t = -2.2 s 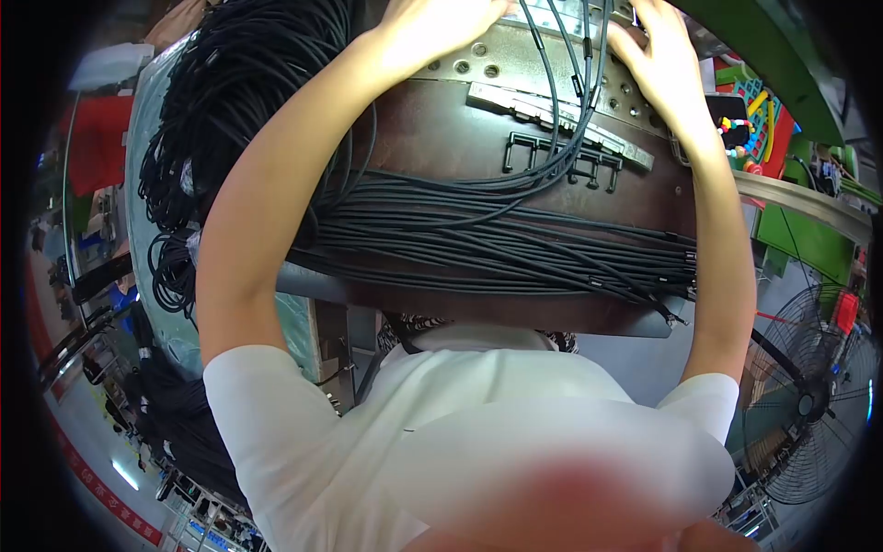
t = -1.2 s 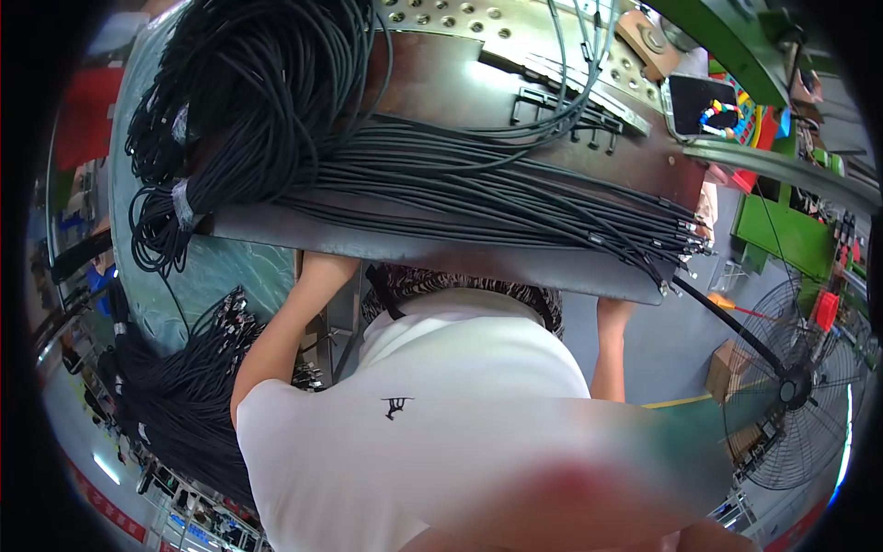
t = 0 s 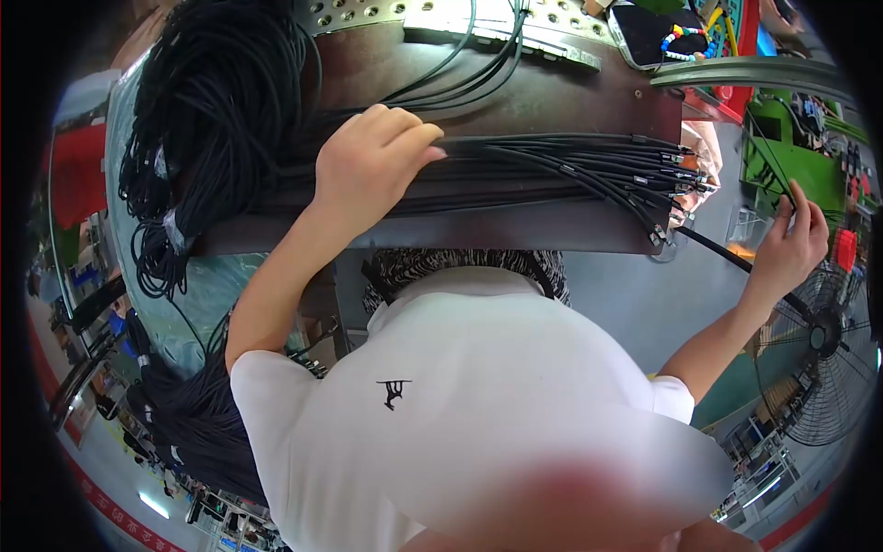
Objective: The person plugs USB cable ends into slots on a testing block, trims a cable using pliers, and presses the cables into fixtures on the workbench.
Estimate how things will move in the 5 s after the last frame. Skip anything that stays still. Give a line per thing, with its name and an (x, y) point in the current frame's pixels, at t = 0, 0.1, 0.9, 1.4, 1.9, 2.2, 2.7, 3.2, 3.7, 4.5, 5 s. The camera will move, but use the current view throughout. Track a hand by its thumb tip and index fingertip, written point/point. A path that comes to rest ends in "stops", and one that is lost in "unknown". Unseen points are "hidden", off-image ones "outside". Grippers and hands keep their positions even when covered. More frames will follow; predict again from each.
slotted metal fixture bar: (504, 40) (504, 40) (536, 68) (535, 138) (487, 137) (500, 140) (509, 133) (548, 139) (548, 139) (523, 130) (535, 129)
bunch of black USB cables: (462, 144) (461, 139) (668, 215) (530, 190) (457, 220) (480, 214) (477, 213) (492, 217) (511, 215) (521, 203) (555, 202)
left hand: (438, 159)/(434, 131) (438, 150)/(432, 129) (676, 235)/(653, 256) (541, 209)/(562, 221) (458, 233)/(512, 258) (485, 230)/(526, 253) (485, 228)/(524, 251) (502, 234)/(536, 261) (520, 226)/(548, 222) (513, 212)/(546, 241) (536, 202)/(554, 239)
right hand: (783, 190)/(791, 173) (760, 172)/(770, 151) (569, 73)/(565, 60) (608, 164)/(609, 143) (519, 146)/(504, 135) (520, 152)/(509, 148) (534, 143)/(520, 135) (551, 125)/(533, 113) (535, 180)/(521, 165) (563, 154)/(553, 139) (582, 142)/(594, 134)

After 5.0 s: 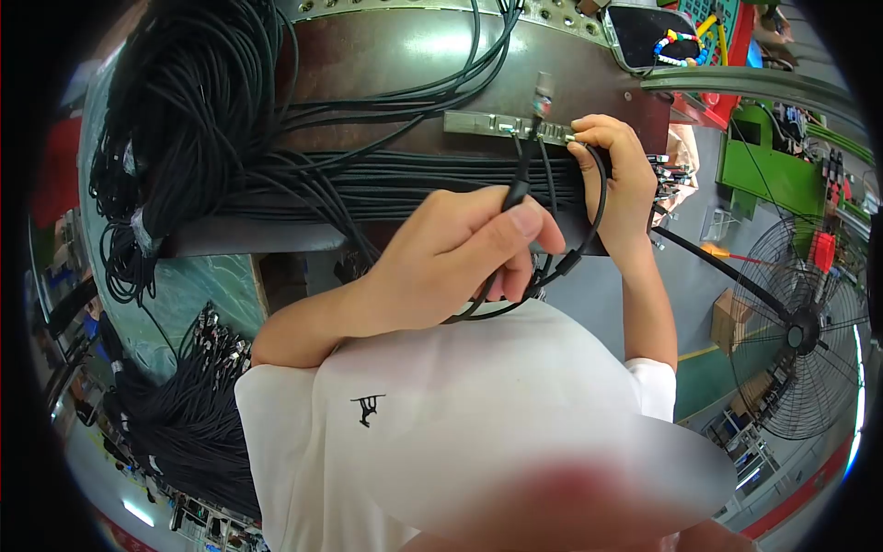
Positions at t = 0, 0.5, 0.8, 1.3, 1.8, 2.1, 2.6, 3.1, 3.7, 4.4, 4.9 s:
slotted metal fixture bar: hidden hidden hidden hidden hidden hidden hidden outside (453, 17) stops
black plastic molding runner: hidden hidden hidden hidden hidden hidden hidden outside (462, 28) stops
bunch of black USB cables: (483, 66) (483, 66) (483, 66) (507, 24) (507, 13) (510, 15) (510, 3) (240, 171) hidden hidden hidden
bunch of black USB cables: (545, 207) (574, 224) (557, 216) (559, 214) (559, 214) (559, 214) (559, 214) (559, 214) (559, 214) (536, 217) (475, 18)
left hand: (528, 208)/(542, 246) (583, 272)/(560, 298) (492, 115)/(498, 120) outside outside outside outside (219, 47)/(213, 102) (232, 36)/(222, 1) (453, 144)/(462, 102) outside
right hand: (570, 143)/(583, 136) (595, 148)/(600, 136) (598, 150)/(602, 139) outside outside outside outside outside/(583, 0) outside (559, 145)/(551, 115) outside

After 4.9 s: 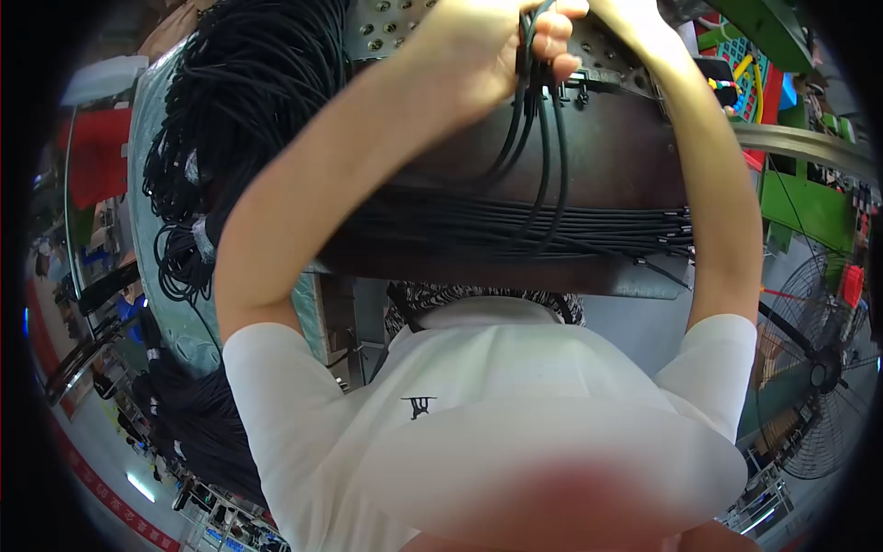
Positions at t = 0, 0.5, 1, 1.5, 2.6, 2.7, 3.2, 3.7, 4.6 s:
slotted metal fixture bar: (573, 76) (573, 76) (573, 76) (573, 76) (573, 76) (573, 76) (573, 76) (562, 112) (586, 122)
bunch of black USB cables: (538, 76) (555, 60) (562, 60) (564, 111) stops
left hand: outside/(577, 12) outside outside (420, 141)/(419, 92) (370, 245)/(366, 232) (377, 257)/(373, 243) (615, 300)/(636, 236) (524, 126)/(485, 113) (460, 183)/(453, 166)
right hand: outside outside outside (723, 158)/(739, 129) (616, 266)/(620, 260) (633, 268)/(639, 260) (567, 106)/(568, 55) (604, 86)/(607, 89) (616, 267)/(625, 249)

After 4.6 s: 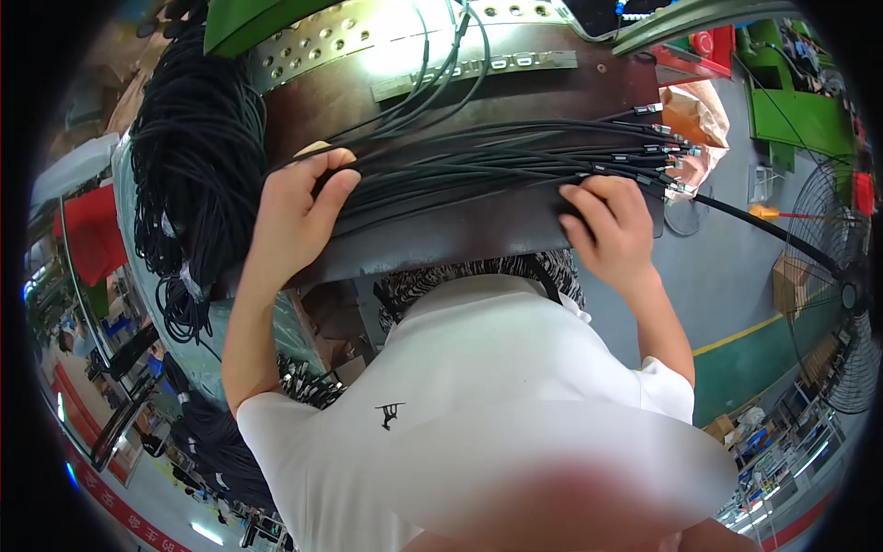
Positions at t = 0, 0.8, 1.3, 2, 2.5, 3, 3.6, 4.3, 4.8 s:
slotted metal fixture bar: (476, 68) (476, 68) (445, 79) (447, 145) (457, 145) (465, 141) (494, 137) (500, 128) (504, 128)
bunch of black USB cables: (469, 141) (575, 214) (445, 210) (429, 219) (431, 234) (444, 261) (495, 245) (510, 232) (537, 229)
left hand: (361, 172)/(358, 159) (574, 230)/(582, 206) (464, 213)/(499, 226) (447, 226)/(488, 239) (448, 232)/(491, 250) (447, 253)/(489, 275) (501, 259)/(516, 295) (441, 250)/(457, 284) (540, 269)/(526, 299)
right hand: (570, 214)/(572, 191) (636, 149)/(561, 132) (508, 87)/(500, 54) (479, 143)/(467, 141) (477, 141)/(466, 134) (505, 133)/(507, 123) (539, 120)/(526, 103) (560, 129)/(555, 120) (582, 113)/(579, 101)

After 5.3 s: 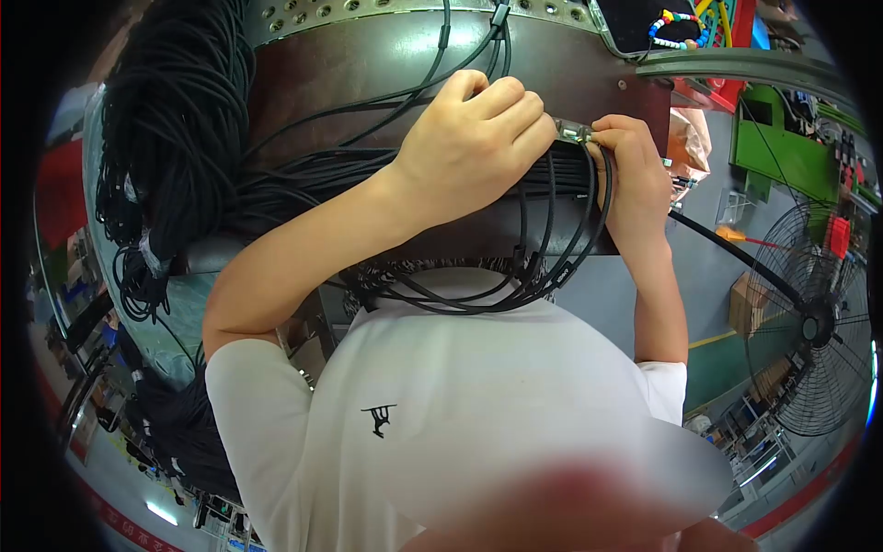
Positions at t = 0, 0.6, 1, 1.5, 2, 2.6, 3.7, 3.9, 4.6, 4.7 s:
slotted metal fixture bar: hidden hidden hidden outside (469, 17) stops
slotted metal fixture bar: (563, 130) (531, 134) (531, 134) (531, 134) (531, 134) (459, 87) hidden hidden hidden hidden
black plastic molding runner: hidden hidden hidden (333, 6) (476, 42) stops
bunch of black USB cables: (479, 48) outside (458, 48) (180, 182) hidden hidden hidden hidden hidden hidden
bunch of black USB cables: (563, 228) (550, 234) (550, 234) (550, 234) (550, 234) (524, 224) (466, 3) (477, 6) (476, 6) (474, 51)
left hand: (522, 136)/(529, 129) outside outside/(502, 6) unknown
right hand: (591, 145)/(601, 140) outside outside (410, 2)/outside (607, 125)/(602, 104) (531, 113)/(527, 70) outside outside outside outside

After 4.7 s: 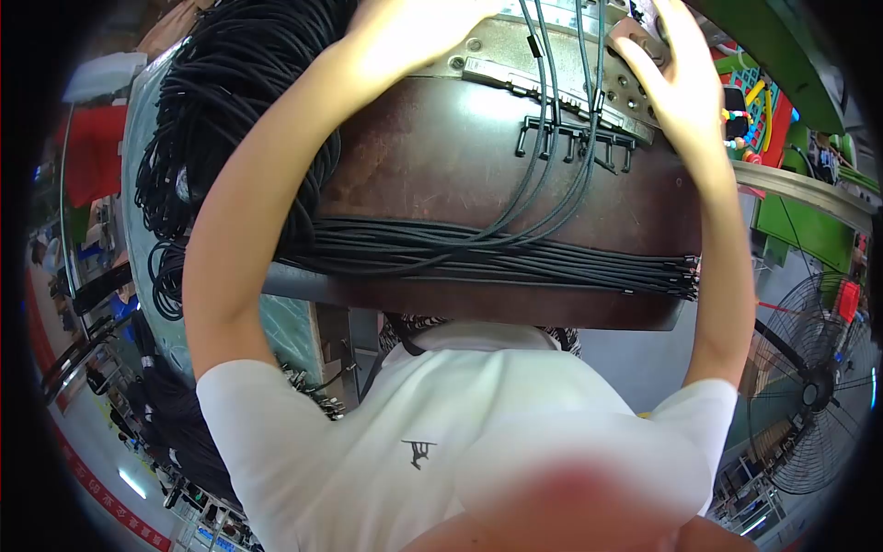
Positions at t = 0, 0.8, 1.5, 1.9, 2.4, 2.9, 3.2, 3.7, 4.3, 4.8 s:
slotted metal fixture bar: (560, 97) (560, 97) (560, 97) (560, 97) (560, 97) (560, 97) (552, 97) (612, 232) (581, 218) (578, 230)
black plastic molding runner: (575, 142) (575, 142) (575, 142) (628, 180) hidden hidden hidden hidden hidden hidden
bunch of black USB cables: hidden hidden hidden hidden (624, 256) (684, 263) (705, 426) (573, 269) (553, 283) (578, 308)
left hand: (484, 7)/outside (364, 273)/(361, 261) (468, 376)/(478, 345) (546, 280)/(565, 235) (573, 258)/(569, 244) (668, 281)/(663, 263) (705, 443)/(714, 409) (575, 278)/(592, 295) (551, 290)/(571, 314) (575, 311)/(588, 330)
right hand: (651, 60)/(663, 32) (614, 294)/(618, 285) (610, 352)/(610, 322) (666, 200)/(678, 182) (623, 319)/(628, 307) (630, 304)/(634, 293) (623, 155)/(643, 119) (624, 235)/(629, 221) (581, 226)/(591, 224) (603, 243)/(607, 240)

